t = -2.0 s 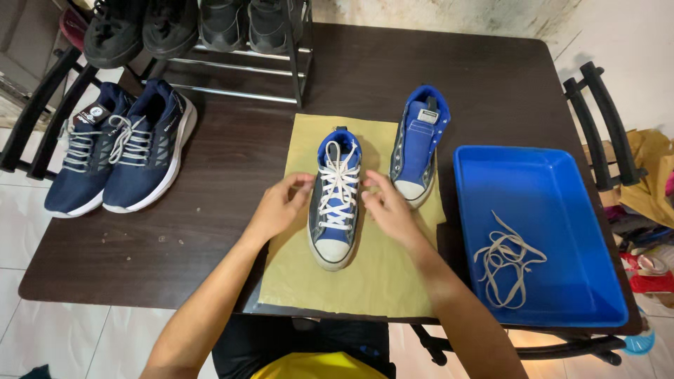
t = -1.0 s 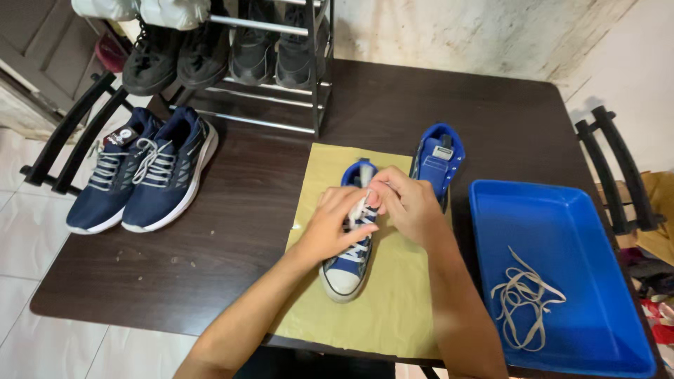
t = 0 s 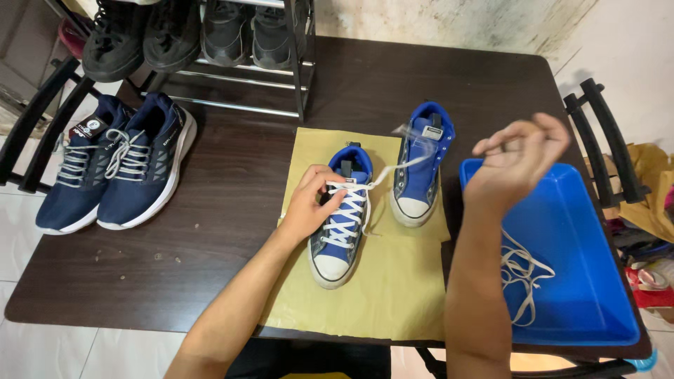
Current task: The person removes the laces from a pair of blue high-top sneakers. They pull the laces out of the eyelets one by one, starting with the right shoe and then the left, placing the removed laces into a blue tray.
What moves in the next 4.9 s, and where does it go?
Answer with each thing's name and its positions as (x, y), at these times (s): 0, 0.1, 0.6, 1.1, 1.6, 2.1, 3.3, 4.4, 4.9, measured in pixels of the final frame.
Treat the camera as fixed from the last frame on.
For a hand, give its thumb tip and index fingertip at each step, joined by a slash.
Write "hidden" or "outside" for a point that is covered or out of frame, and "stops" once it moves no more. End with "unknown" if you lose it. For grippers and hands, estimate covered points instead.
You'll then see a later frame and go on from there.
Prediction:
white shoelace: (350, 198) (350, 198) (344, 197) (343, 204) (347, 205) (343, 203) (339, 205) (341, 209) (334, 223)
left hand: (344, 195)/(342, 181) (344, 196)/(340, 187) (307, 182)/(301, 171) (281, 167)/(281, 146) (338, 191)/(332, 186) (323, 187)/(321, 186) (317, 186)/(319, 197) (328, 198)/(328, 184) (315, 180)/(317, 177)
right hand: (531, 130)/(535, 117) (476, 125)/(474, 118) (373, 175)/(366, 169) (378, 178)/(382, 175) (370, 165)/(370, 155) (365, 170)/(357, 151) (367, 165)/(361, 145) (375, 205)/(376, 202) (332, 195)/(328, 186)

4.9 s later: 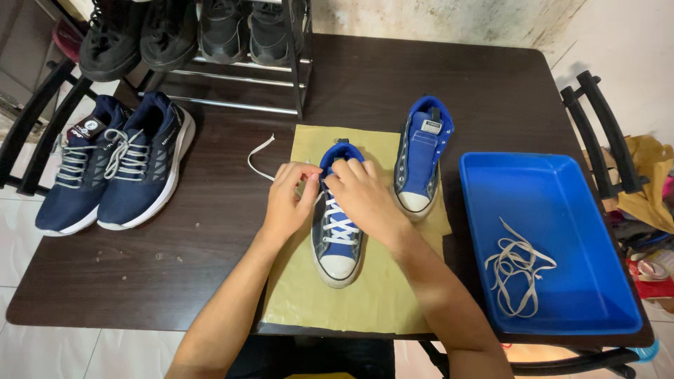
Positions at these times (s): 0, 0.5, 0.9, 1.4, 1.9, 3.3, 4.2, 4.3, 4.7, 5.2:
white shoelace: (336, 219) (336, 220) (332, 222) (342, 207) (335, 207) (344, 208) (347, 215) (342, 211) (340, 212) (344, 216)
left hand: (316, 177)/(318, 173) (311, 173)/(315, 168) (307, 172)/(313, 166) (327, 191)/(328, 174) (322, 183)/(322, 178) (343, 184)/(340, 177) (339, 204)/(337, 198) (322, 201)/(319, 195) (315, 187)/(315, 178) (341, 198)/(336, 192)
right hand: (333, 191)/(329, 182) (328, 199)/(328, 186) (331, 197)/(329, 185) (360, 195)/(357, 193) (344, 194)/(348, 186) (392, 161)/(383, 162) (354, 178)/(371, 184) (356, 178)/(372, 185) (358, 177)/(373, 189) (369, 177)/(368, 193)

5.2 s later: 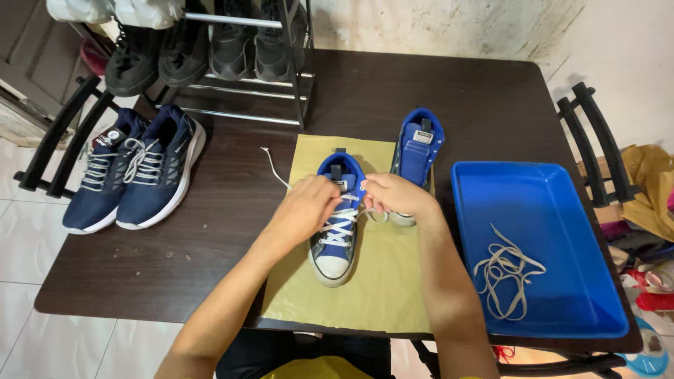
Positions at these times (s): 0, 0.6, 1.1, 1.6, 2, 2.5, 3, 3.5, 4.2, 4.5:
white shoelace: (340, 219) (339, 217) (337, 213) (325, 216) (333, 220) (325, 223) (338, 219) (336, 226) (345, 222) (341, 229)
left hand: (338, 202)/(333, 197) (328, 203)/(326, 195) (311, 201)/(307, 197) (268, 202)/(250, 201) (324, 191)/(323, 195) (319, 192)/(319, 197) (332, 203)/(329, 193) (349, 196)/(348, 186) (341, 214)/(339, 205) (348, 214)/(343, 205)
right hand: (365, 184)/(364, 199) (364, 186)/(369, 202) (366, 185)/(370, 200) (361, 183)/(370, 196) (340, 193)/(350, 189) (331, 208)/(334, 204) (366, 217)/(365, 216) (350, 208)/(356, 187) (402, 237)/(410, 242) (357, 192)/(375, 205)

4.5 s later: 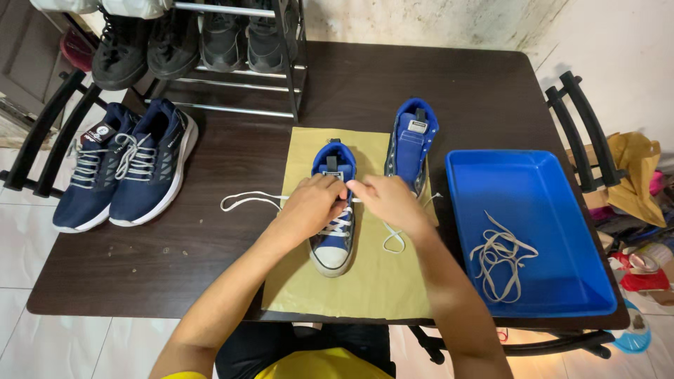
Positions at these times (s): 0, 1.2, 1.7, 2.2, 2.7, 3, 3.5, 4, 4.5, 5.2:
white shoelace: (339, 221) (340, 213) (333, 210) (335, 212) (307, 210) (315, 214) (323, 212) (327, 213) (330, 216) (329, 224)
left hand: (345, 206)/(341, 197) (335, 200)/(335, 195) (302, 205)/(302, 192) (320, 204)/(313, 196) (254, 206)/(243, 203) (323, 193)/(310, 198) (315, 190)/(317, 193) (313, 188)/(316, 193) (316, 192)/(303, 197) (334, 195)/(331, 188)
right hand: (353, 184)/(371, 196) (356, 183)/(363, 199) (355, 183)/(363, 199) (356, 184)/(362, 199) (352, 184)/(362, 198) (340, 186)/(352, 182) (333, 200)/(335, 200) (352, 198)/(349, 183) (365, 193)/(362, 191) (335, 205)/(339, 186)

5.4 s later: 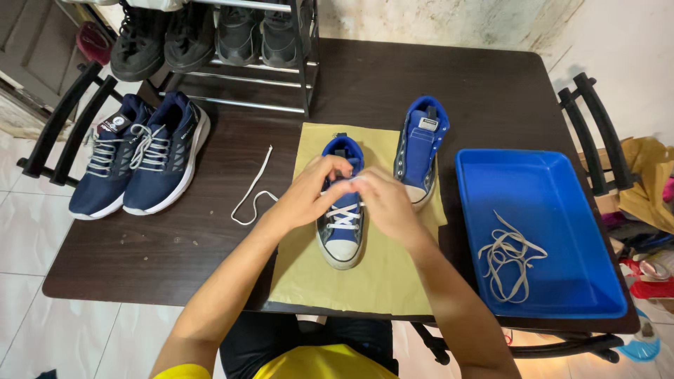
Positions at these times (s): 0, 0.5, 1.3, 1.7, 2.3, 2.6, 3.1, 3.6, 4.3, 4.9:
white shoelace: (342, 215) (349, 216) (338, 212) (352, 214) (319, 212) (349, 219) (338, 213) (302, 213) (328, 217) (336, 217)
left hand: (347, 190)/(345, 175) (348, 197)/(344, 192) (307, 214)/(301, 211) (350, 214)/(346, 202) (269, 210)/(257, 212) (352, 219)/(348, 206) (317, 217)/(312, 210) (232, 208)/(226, 212) (330, 192)/(326, 195) (329, 194)/(321, 201)
right hand: (359, 183)/(357, 183) (426, 186)/(429, 188) (364, 186)/(374, 195) (363, 187)/(371, 196) (361, 187)/(372, 198) (361, 187)/(372, 197) (361, 188)/(374, 199) (361, 189)/(374, 198) (333, 219)/(335, 204) (366, 211)/(368, 205)

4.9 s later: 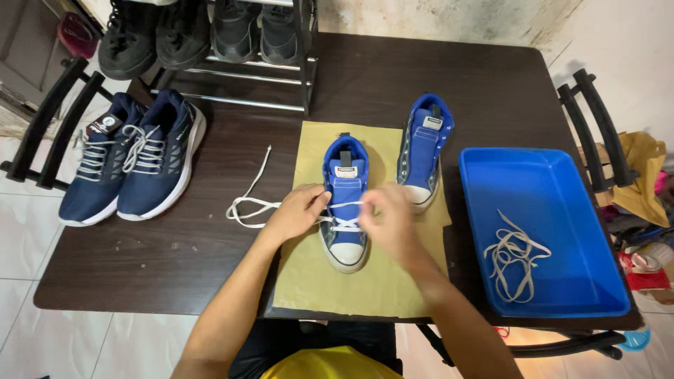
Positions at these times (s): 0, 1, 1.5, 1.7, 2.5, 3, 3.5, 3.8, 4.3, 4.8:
white shoelace: (337, 218) (344, 217) (332, 219) (340, 218) (324, 217) (341, 222) (350, 226) (343, 225) (349, 222) (312, 224)
left hand: (329, 195)/(321, 202) (328, 195)/(322, 201) (325, 193)/(322, 202) (326, 194)/(320, 203) (287, 187)/(283, 168) (310, 197)/(309, 193) (351, 223)/(348, 215) (326, 232)/(322, 224) (349, 232)/(349, 208) (270, 231)/(266, 227)
right hand: (367, 211)/(369, 205) (420, 207)/(423, 201) (336, 211)/(334, 207) (363, 201)/(362, 198) (344, 208)/(339, 201) (421, 201)/(427, 189) (353, 197)/(366, 205) (358, 194)/(359, 207) (395, 187)/(367, 168) (388, 188)/(365, 173)

